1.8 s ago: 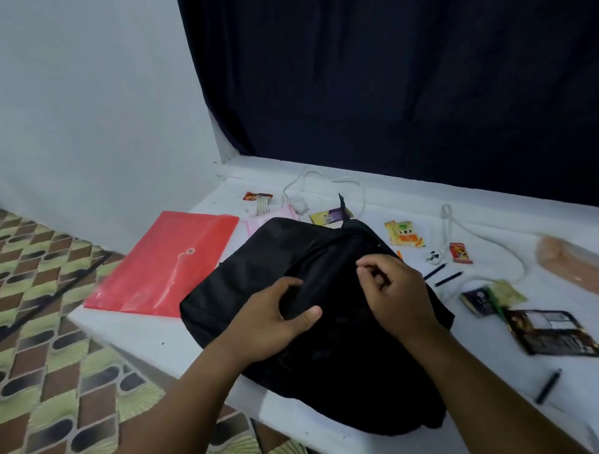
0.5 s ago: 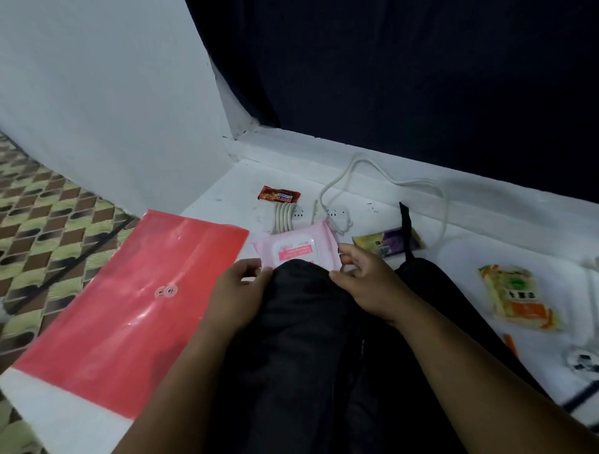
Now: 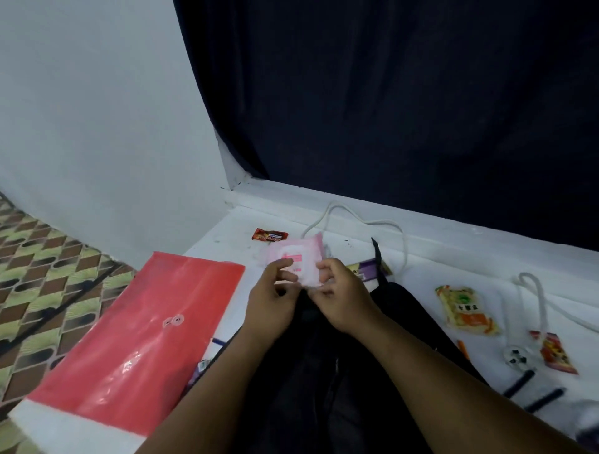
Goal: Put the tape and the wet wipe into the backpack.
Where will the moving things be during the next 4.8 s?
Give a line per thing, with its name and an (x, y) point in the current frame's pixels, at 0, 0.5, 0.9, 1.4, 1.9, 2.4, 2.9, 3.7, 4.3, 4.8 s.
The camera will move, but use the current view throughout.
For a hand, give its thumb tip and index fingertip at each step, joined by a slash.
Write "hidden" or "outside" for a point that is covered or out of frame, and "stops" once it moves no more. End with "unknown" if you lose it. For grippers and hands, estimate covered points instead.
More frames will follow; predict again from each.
black backpack: (332, 384) (332, 384) (332, 384) (332, 384) (305, 407) (328, 422) (321, 422) (356, 446) (352, 445) (355, 452)
pink wet wipe pack: (298, 259) (300, 269) (343, 266) outside outside outside outside (407, 437) (373, 428) (361, 372)
left hand: (296, 285)/(295, 264) (287, 267)/(271, 257) (320, 257)/(302, 237) outside/(483, 439) outside (323, 453)/(372, 430) outside/(329, 417) (305, 406)/(332, 365) (306, 399)/(332, 360) (306, 403)/(329, 367)
right hand: (309, 292)/(315, 268) (308, 280)/(322, 270) (357, 271)/(384, 245) outside outside outside outside/(577, 442) (412, 403)/(428, 375) outside/(361, 399) (338, 397)/(344, 380)

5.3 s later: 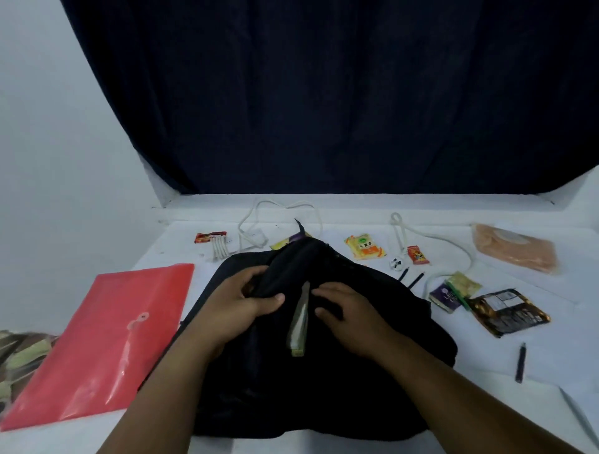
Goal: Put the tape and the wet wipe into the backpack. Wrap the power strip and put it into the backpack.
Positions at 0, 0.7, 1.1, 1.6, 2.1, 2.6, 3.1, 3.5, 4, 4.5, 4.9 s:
black backpack: (304, 356) (276, 353) (273, 367) (295, 350) stops
white power strip with cord: (238, 243) (238, 243) (238, 243) (238, 243) (237, 243) (241, 236) (320, 231) (363, 277) (369, 292) (323, 275) (314, 278)
left hand: (288, 297)/(281, 270) (384, 335)/(378, 317) (387, 324)/(374, 307) (334, 264)/(333, 255) (243, 249)/(229, 231) (244, 246)/(236, 237) (322, 248)/(313, 222) (372, 302)/(361, 267) (389, 328)/(370, 292) (314, 308)/(297, 247) (304, 301)/(297, 254)
right hand: (316, 308)/(312, 288) (432, 316)/(424, 306) (421, 295)/(417, 294) (393, 230)/(384, 222) (310, 236)/(310, 229) (304, 227)/(308, 218) (340, 208)/(348, 197) (414, 255)/(418, 263) (394, 303)/(410, 245) (314, 278)/(314, 264) (302, 276)/(308, 295)

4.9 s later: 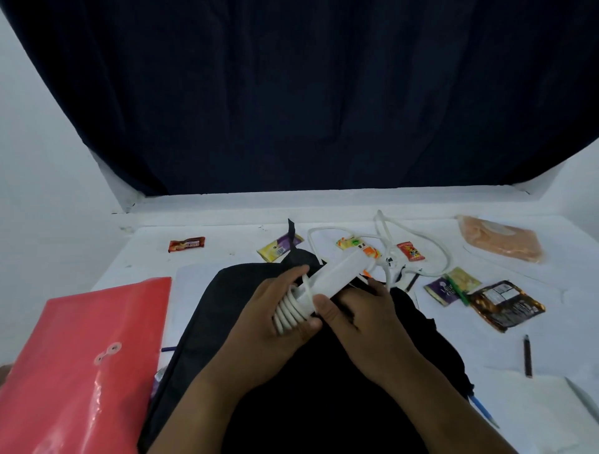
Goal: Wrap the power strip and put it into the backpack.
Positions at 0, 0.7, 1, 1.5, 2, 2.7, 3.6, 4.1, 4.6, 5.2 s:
white power strip with cord: (321, 289) (343, 314) (345, 305) (354, 293) (323, 276) (338, 293) (340, 314) (339, 287) (307, 271) (334, 280)
left hand: (321, 322)/(307, 267) (330, 315)/(329, 318) (325, 307)/(329, 300) (336, 287)/(342, 292) (304, 277)/(310, 282) (346, 317)/(316, 288) (332, 329)/(315, 310) (327, 307)/(317, 252) (315, 280)/(292, 271) (352, 330)/(316, 279)
right hand: (318, 295)/(322, 313) (339, 323)/(329, 310) (346, 318)/(336, 307) (354, 306)/(347, 303) (364, 313)/(360, 308) (362, 298)/(346, 288) (392, 282)/(384, 273) (361, 295)/(363, 303) (363, 307)/(351, 300) (358, 296)/(342, 304)

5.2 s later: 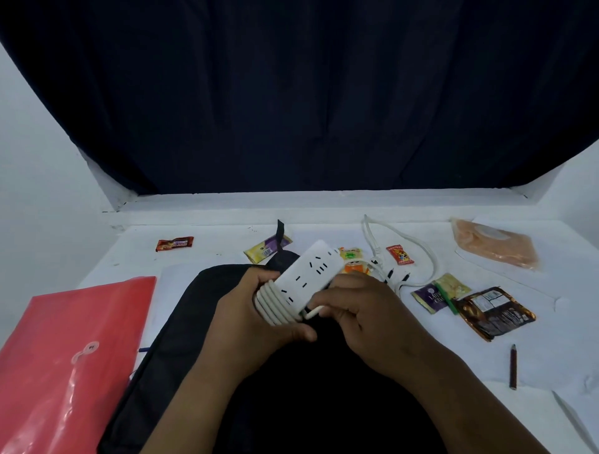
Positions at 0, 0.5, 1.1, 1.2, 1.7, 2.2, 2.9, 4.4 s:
white power strip with cord: (295, 286) (302, 293) (312, 315) (318, 321) (279, 287) (268, 275) (297, 291) (280, 287)
left hand: (318, 337)/(285, 283) (316, 320)/(297, 298) (307, 346)/(300, 307) (307, 354)/(304, 304) (285, 301)/(280, 276) (282, 283)/(263, 265) (325, 329)/(296, 283) (280, 297)/(277, 273)
right hand: (324, 302)/(308, 310) (322, 285)/(334, 250) (352, 271)/(350, 272) (348, 292)/(341, 290) (317, 310)/(309, 309) (332, 307)/(324, 304) (324, 293)/(303, 297) (334, 297)/(326, 293)

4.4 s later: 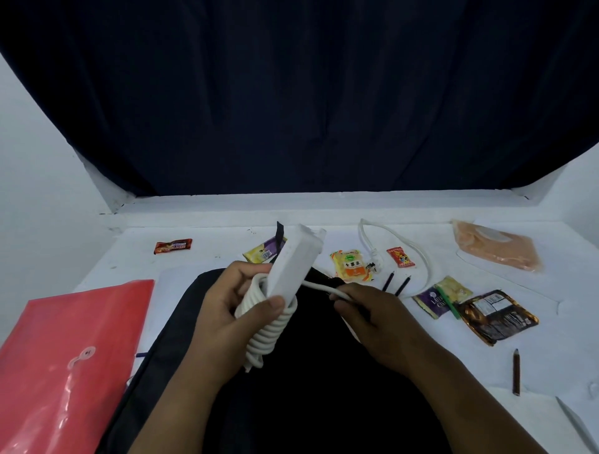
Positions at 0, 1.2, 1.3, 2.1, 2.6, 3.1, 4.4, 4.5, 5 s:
white power strip with cord: (279, 293) (278, 284) (273, 284) (309, 328) (275, 290) (285, 286) (307, 320) (310, 328) (297, 309)
left hand: (280, 304)/(276, 279) (305, 308)/(272, 284) (296, 304)/(266, 287) (311, 363)/(308, 312) (289, 304)/(280, 273) (305, 314)/(281, 279) (310, 352)/(303, 305) (309, 361)/(308, 313) (304, 329)/(308, 277)
right hand: (334, 302)/(327, 298) (312, 313)/(306, 302) (319, 309)/(319, 294) (345, 283)/(342, 281) (320, 315)/(311, 318) (330, 306)/(324, 311) (333, 284)/(333, 277) (334, 287)/(342, 279) (325, 300)/(324, 301)

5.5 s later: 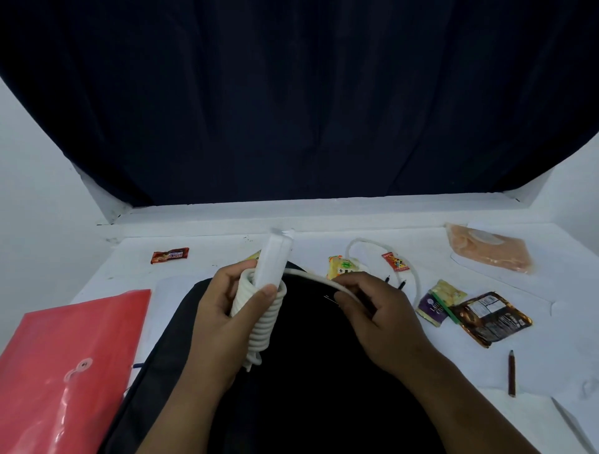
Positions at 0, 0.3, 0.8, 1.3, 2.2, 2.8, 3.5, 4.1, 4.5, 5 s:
white power strip with cord: (263, 293) (273, 284) (281, 297) (268, 303) (292, 330) (299, 332) (290, 313) (261, 282) (284, 304) (285, 310)
left hand: (281, 287)/(264, 268) (297, 307)/(270, 271) (307, 331)/(273, 287) (270, 288)/(264, 291) (319, 357)/(307, 315) (309, 357)/(302, 311) (302, 323)/(298, 282) (287, 300)/(263, 268) (310, 326)/(297, 281) (302, 323)/(289, 299)
right hand: (338, 292)/(329, 286) (319, 305)/(317, 311) (309, 330)/(316, 336) (315, 324)/(308, 305) (294, 323)/(298, 317) (318, 300)/(323, 296) (317, 300)/(313, 312) (317, 315)/(322, 322) (306, 313)/(310, 324) (327, 315)/(330, 298)

